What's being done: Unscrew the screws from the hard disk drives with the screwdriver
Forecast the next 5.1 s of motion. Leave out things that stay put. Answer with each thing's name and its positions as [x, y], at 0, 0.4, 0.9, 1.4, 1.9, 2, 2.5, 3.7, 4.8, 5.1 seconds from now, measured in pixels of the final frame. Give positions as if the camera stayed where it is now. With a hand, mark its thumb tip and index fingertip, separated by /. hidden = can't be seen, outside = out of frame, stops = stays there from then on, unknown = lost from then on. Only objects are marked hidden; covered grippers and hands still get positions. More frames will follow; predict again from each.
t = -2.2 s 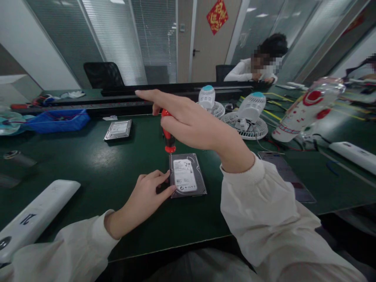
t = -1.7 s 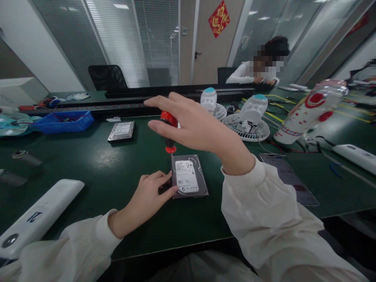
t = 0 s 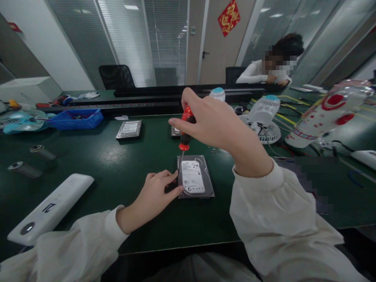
right hand: [170, 121]/[181, 111] [176, 128]/[173, 121] [170, 122]/[158, 110] [164, 126]/[170, 111] [168, 121]/[168, 121] [172, 121]/[166, 122] [176, 118]/[166, 110] [169, 118]/[163, 118] [172, 119]/[161, 99] [175, 124]/[166, 118]

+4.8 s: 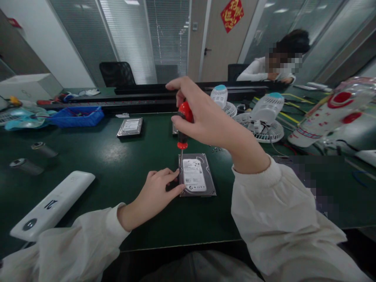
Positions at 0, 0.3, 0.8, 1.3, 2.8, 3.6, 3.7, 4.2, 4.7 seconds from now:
right hand: [174, 116]/[163, 96] [178, 122]/[168, 115] [174, 117]/[163, 110] [180, 126]/[169, 115] [173, 126]/[165, 113] [175, 120]/[173, 118] [176, 122]/[172, 117] [179, 126]/[169, 113] [176, 120]/[168, 123]

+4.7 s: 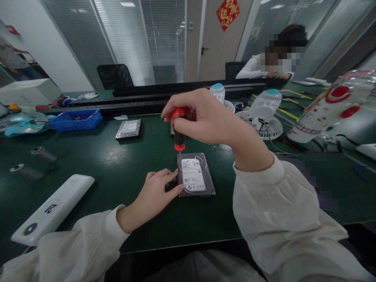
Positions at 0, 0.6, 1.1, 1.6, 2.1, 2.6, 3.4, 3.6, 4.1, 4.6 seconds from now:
red and black screwdriver: [179, 139] [177, 138] [177, 137] [172, 138] [171, 138] [176, 139] [176, 139] [176, 138] [180, 138] [177, 139]
right hand: [171, 121]/[164, 124] [174, 122]/[167, 113] [165, 121]/[159, 115] [168, 121]/[162, 113] [164, 123]/[157, 113] [170, 126]/[159, 123] [165, 126]/[162, 121] [167, 122]/[158, 110] [174, 124]/[167, 111] [169, 124]/[163, 118]

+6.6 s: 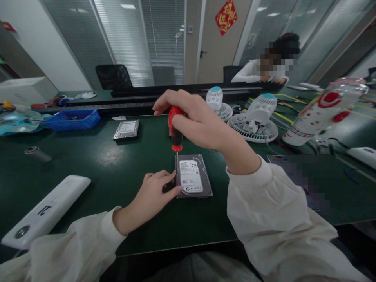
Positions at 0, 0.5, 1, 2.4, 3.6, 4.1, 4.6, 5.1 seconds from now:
right hand: [170, 116]/[155, 117] [170, 122]/[156, 119] [166, 124]/[156, 108] [167, 124]/[159, 112] [168, 118]/[162, 123] [172, 125]/[162, 111] [175, 120]/[160, 115] [167, 125]/[161, 111]

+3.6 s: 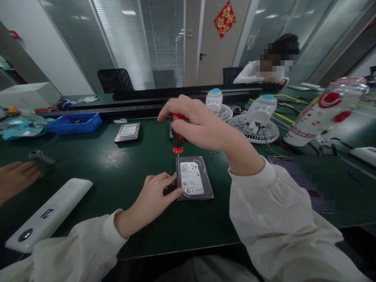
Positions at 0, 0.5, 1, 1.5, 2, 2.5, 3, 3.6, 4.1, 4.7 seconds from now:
right hand: [168, 121]/[162, 126] [172, 128]/[162, 115] [175, 123]/[160, 118] [168, 128]/[161, 115] [168, 123]/[163, 123] [165, 124]/[153, 120] [167, 128]/[158, 111] [170, 125]/[163, 120] [172, 131]/[162, 117] [169, 129]/[163, 115]

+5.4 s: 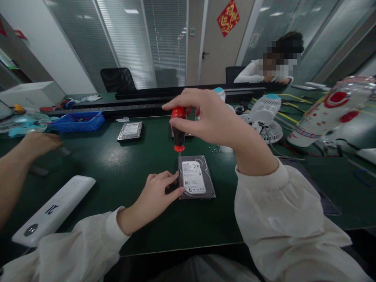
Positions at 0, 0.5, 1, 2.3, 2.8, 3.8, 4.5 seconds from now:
right hand: [172, 120]/[161, 113] [172, 118]/[159, 115] [179, 118]/[163, 118] [173, 125]/[160, 104] [170, 127]/[163, 118] [165, 126]/[160, 119] [172, 129]/[158, 114]

